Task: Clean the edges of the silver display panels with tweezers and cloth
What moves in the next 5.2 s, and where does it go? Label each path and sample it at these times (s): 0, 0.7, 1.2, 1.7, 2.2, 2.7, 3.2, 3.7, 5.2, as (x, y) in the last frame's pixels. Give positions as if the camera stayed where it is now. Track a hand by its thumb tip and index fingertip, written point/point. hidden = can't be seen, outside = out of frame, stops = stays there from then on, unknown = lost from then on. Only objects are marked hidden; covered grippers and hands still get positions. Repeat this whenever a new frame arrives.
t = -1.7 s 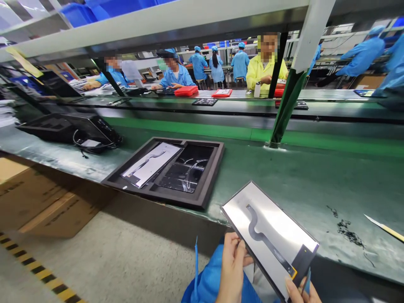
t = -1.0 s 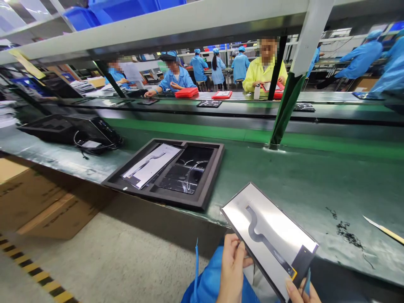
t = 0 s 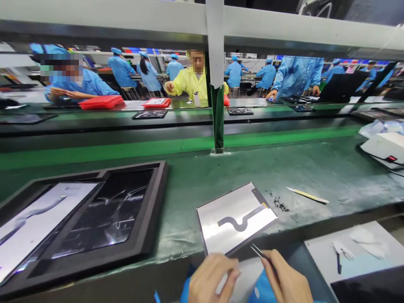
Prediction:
silver display panel with ribbon cable: (235, 220) (235, 218) (235, 219) (235, 218) (235, 219) (235, 219) (235, 219) (235, 219) (229, 214)
metal tweezers: (263, 255) (258, 260) (258, 259) (258, 257) (256, 256) (255, 258) (251, 269) (246, 281) (302, 214)
right hand: (265, 261)/(259, 257) (261, 264)/(256, 263) (259, 262)/(254, 261) (256, 257)/(256, 267) (252, 250)/(260, 266) (250, 253)/(259, 269) (246, 265)/(257, 279) (241, 280)/(252, 289) (294, 212)/(293, 218)

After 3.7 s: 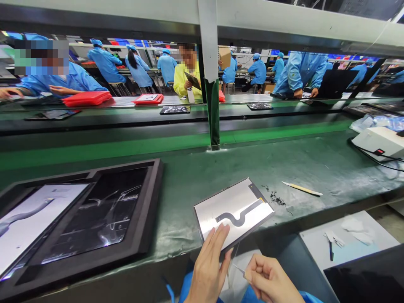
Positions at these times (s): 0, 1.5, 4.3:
silver display panel with ribbon cable: (233, 215) (227, 209) (246, 210)
metal tweezers: (245, 274) (298, 207) (300, 195)
left hand: (225, 248)/(228, 228) (275, 186)/(274, 192) (168, 218)/(188, 202)
right hand: (240, 272)/(250, 280) (290, 205)/(289, 211) (277, 191)/(279, 191)

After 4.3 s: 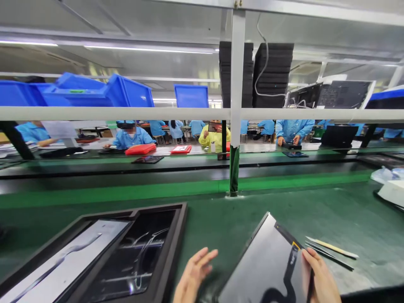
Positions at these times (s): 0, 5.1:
silver display panel with ribbon cable: (270, 271) (246, 272)
metal tweezers: (329, 256) (323, 280)
right hand: (301, 247)/(305, 249) (319, 279)/(316, 282)

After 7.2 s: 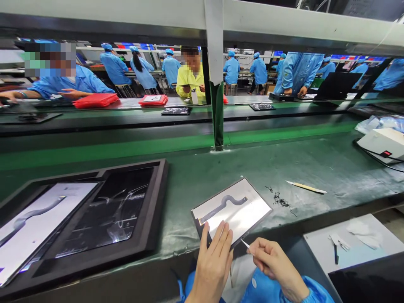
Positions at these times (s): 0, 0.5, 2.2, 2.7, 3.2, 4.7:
metal tweezers: (252, 250) (252, 251) (237, 301) (236, 300) (236, 299) (242, 253)
left hand: (228, 245)/(234, 232) (227, 244)/(234, 232) (223, 245)/(226, 225) (226, 246)/(227, 225) (232, 252)/(236, 251) (223, 239)/(227, 242)
right hand: (246, 244)/(252, 255) (246, 245)/(252, 257) outside unknown

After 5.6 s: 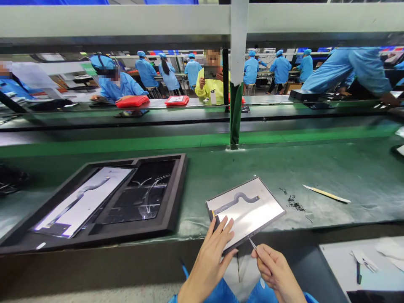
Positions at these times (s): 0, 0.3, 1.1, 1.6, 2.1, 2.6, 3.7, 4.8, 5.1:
metal tweezers: (257, 250) (260, 251) (269, 245) (278, 237) (275, 233) (295, 237) (257, 257) (268, 255) (266, 255)
left hand: (233, 247)/(237, 235) (233, 247)/(236, 235) (232, 246)/(236, 235) (236, 245)/(238, 233) (256, 221)/(260, 218) (264, 202)/(269, 208) (230, 250)/(238, 229) (248, 249)/(252, 236) (248, 252)/(250, 232)
right hand: (257, 243)/(252, 259) (261, 242)/(255, 257) (270, 239)/(261, 253) (274, 233)/(270, 239) (272, 235)/(268, 235) (292, 235)/(284, 237) (257, 259)/(252, 257) (264, 255)/(261, 260) (261, 248)/(265, 264)

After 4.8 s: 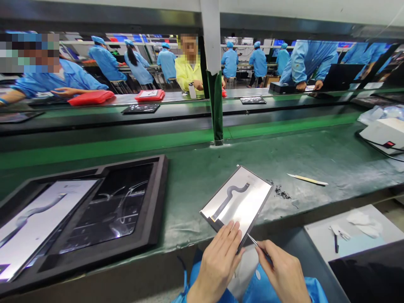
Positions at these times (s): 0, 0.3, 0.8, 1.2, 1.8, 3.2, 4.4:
metal tweezers: (260, 247) (259, 248) (258, 250) (265, 251) (280, 242) (336, 215) (249, 254)
left hand: (241, 246)/(243, 232) (241, 249)/(241, 229) (219, 248)/(236, 222) (217, 248)/(236, 221) (218, 248)/(236, 221) (222, 245)/(235, 221) (230, 241)/(235, 242)
right hand: (257, 248)/(255, 253) (253, 242)/(258, 257) (254, 245)/(262, 259) (261, 242)/(268, 259) (276, 236)/(284, 253) (331, 211)/(336, 224) (245, 249)/(248, 260)

